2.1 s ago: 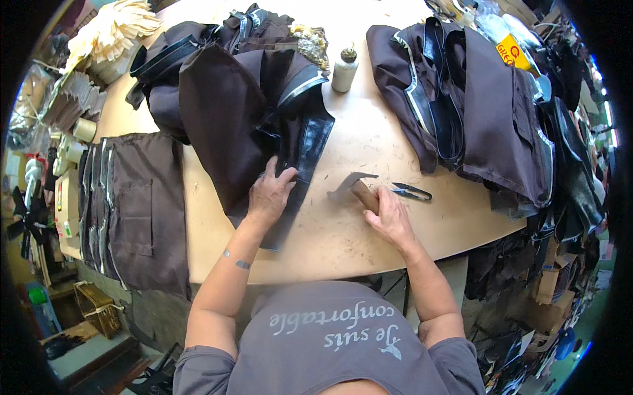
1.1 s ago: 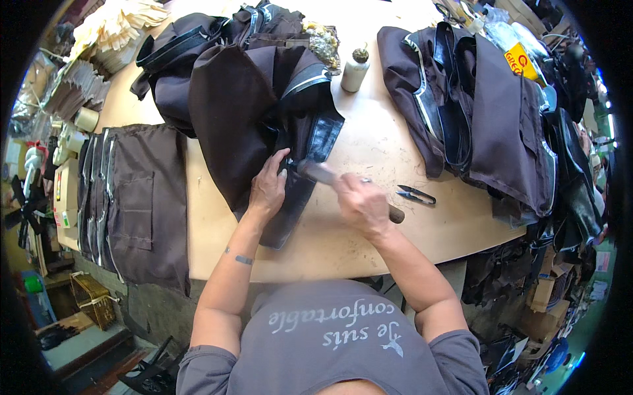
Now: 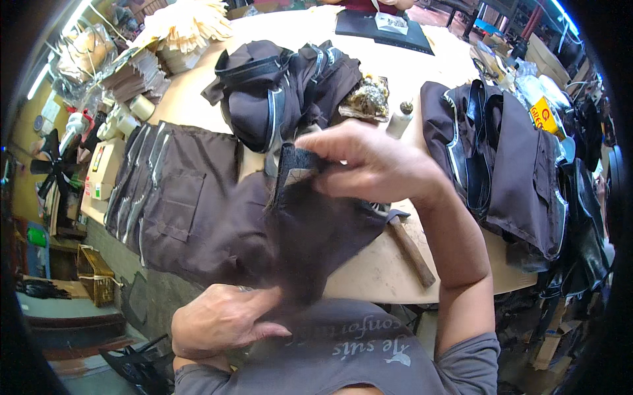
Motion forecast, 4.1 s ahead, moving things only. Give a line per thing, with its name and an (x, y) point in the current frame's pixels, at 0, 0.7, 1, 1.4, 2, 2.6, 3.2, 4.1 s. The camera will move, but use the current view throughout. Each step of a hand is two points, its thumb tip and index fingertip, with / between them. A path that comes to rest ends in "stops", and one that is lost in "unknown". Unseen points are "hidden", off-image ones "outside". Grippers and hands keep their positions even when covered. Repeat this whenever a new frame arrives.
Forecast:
brown bag lining with black leather trim: (302, 232) (335, 236) (345, 235) (347, 235) (351, 235) (350, 228) (332, 226) (328, 223)
left hand: (275, 326)/(265, 293) (348, 251)/(345, 227) (354, 253)/(351, 238) (356, 270)/(349, 248) (358, 268)/(351, 247) (352, 263)/(345, 240) (318, 249)/(319, 231) (312, 237)/(308, 240)
right hand: (316, 190)/(284, 164) (364, 229)/(371, 213) (374, 260)/(368, 253) (369, 261)/(363, 261) (369, 267)/(369, 259) (358, 258)/(362, 249) (338, 248)/(340, 243) (330, 243)/(334, 239)

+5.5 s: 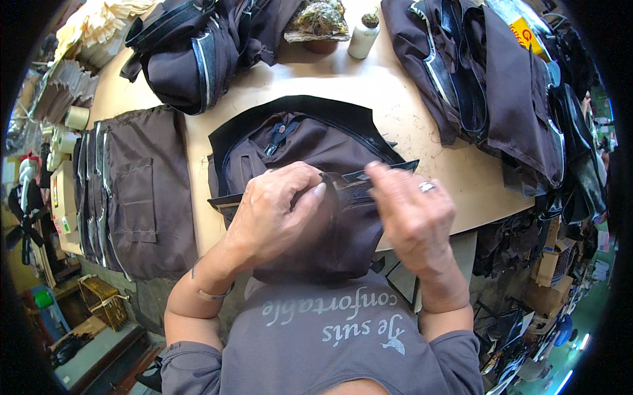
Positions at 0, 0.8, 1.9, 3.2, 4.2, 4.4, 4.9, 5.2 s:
left hand: (318, 191)/(310, 190) (318, 215)/(305, 210) (308, 202)/(299, 190) (317, 235)/(312, 219) (330, 228)/(316, 223) (329, 225)/(312, 231) (322, 245)/(313, 225) (328, 243)/(322, 222)
right hand: (389, 193)/(387, 163) (336, 208)/(339, 202) (320, 224)/(317, 186) (342, 216)/(338, 202) (348, 217)/(351, 210) (345, 219)/(347, 212) stops

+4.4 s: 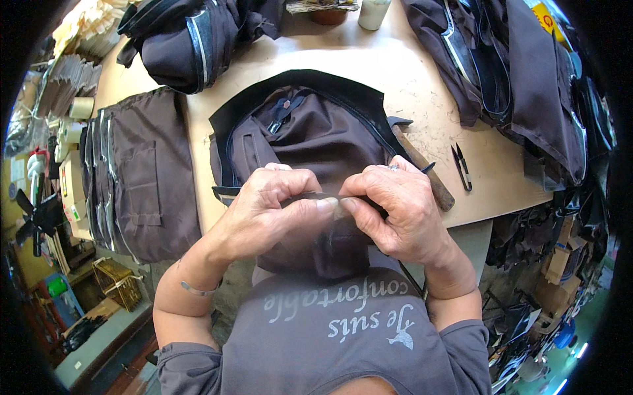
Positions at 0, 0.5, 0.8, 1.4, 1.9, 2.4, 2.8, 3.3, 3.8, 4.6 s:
left hand: (329, 212)/(311, 217) (324, 231)/(315, 210) (329, 230)/(323, 206) (327, 218)/(318, 211) (310, 196)/(310, 189) (310, 198)/(306, 189) (322, 208)/(312, 190) (326, 215)/(325, 182) (311, 212)/(306, 195) (318, 206)/(315, 211)
right hand: (348, 205)/(350, 197) (347, 205)/(348, 198) (347, 207)/(348, 199) (347, 202)/(349, 196) (339, 204)/(337, 185) (360, 191)/(352, 179) (357, 193)/(349, 178) (352, 213)/(344, 191) (354, 198)/(341, 191) (357, 207)/(349, 192)

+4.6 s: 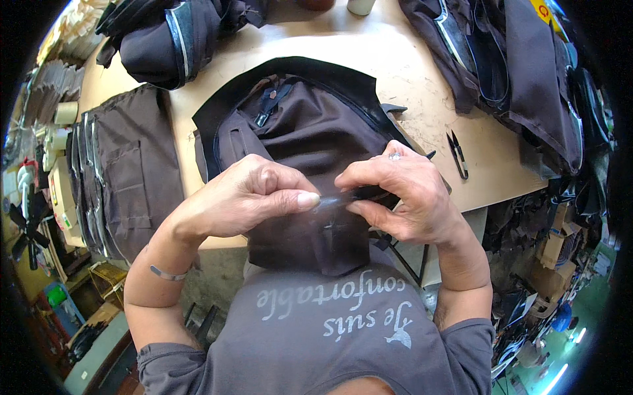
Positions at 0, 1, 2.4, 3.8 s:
hammer with wooden handle: (412, 146) (412, 146) (412, 146) (369, 131)
brown bag lining with black leather trim: (302, 160) (307, 162) outside (260, 85)
left hand: (313, 203)/(310, 208) (316, 210)/(310, 206) (185, 3)/outside (311, 122)/(299, 87)
right hand: (355, 204)/(346, 188) (347, 205)/(346, 196) (313, 97)/(306, 91) (366, 130)/(349, 111)

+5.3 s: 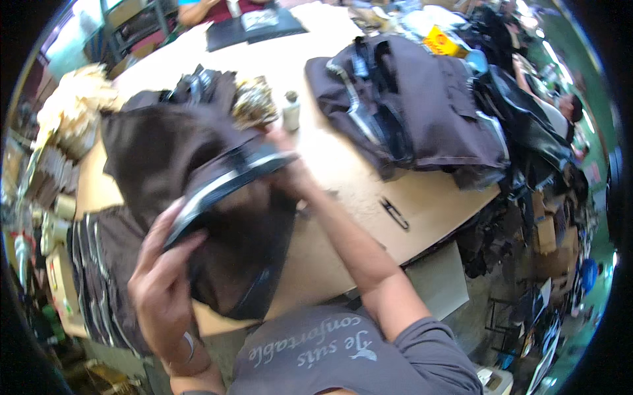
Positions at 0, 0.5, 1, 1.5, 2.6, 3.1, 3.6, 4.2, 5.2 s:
brown bag lining with black leather trim: (208, 202) (231, 187) (464, 100) (459, 121) stops
brown bag lining with black leather trim: (124, 267) (124, 267) (124, 267) (131, 281) (178, 289) (183, 258) (224, 255) (305, 227) (259, 245)
left hand: (177, 257)/(188, 227) (152, 233)/(130, 173) (178, 245)/(166, 240) (117, 284)/(111, 289) (235, 316)/(234, 313) (193, 275)/(187, 263) (263, 277)/(259, 253) (277, 263)/(273, 247) (288, 269)/(296, 232)
right hand: (254, 171)/(260, 143) (272, 239)/(278, 229) (479, 71)/(485, 60) (367, 133)/(362, 122) (268, 257)/(247, 254) (296, 269)/(284, 259) (289, 259)/(273, 244) (376, 203)/(379, 199) (310, 248)/(312, 242)

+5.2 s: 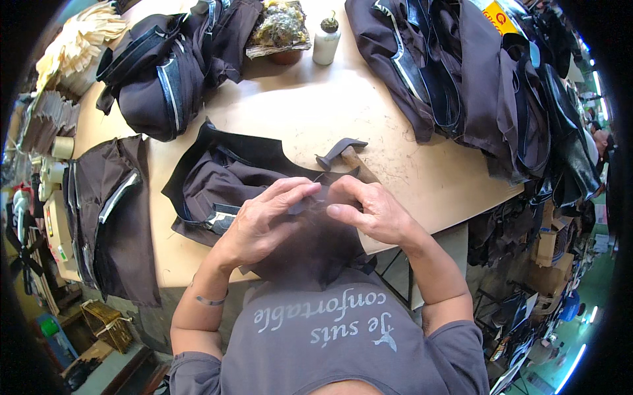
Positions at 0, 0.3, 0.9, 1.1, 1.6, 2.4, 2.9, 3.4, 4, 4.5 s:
left hand: (300, 229)/(318, 187) (297, 225)/(312, 175) (296, 221)/(295, 204) (296, 224)/(292, 205) (300, 224)/(291, 205) (298, 210)/(291, 201) (301, 216)/(293, 205) (292, 233)/(290, 208) (290, 231)/(285, 220) (294, 226)/(288, 218)
right hand: (330, 209)/(332, 200) (325, 202)/(330, 200) (321, 211)/(324, 196) (314, 224)/(316, 216) (316, 215)/(318, 212) (309, 227)/(308, 204) (314, 223)/(319, 218) (311, 225)/(314, 220) (310, 218)/(308, 206) (317, 208)/(312, 191)

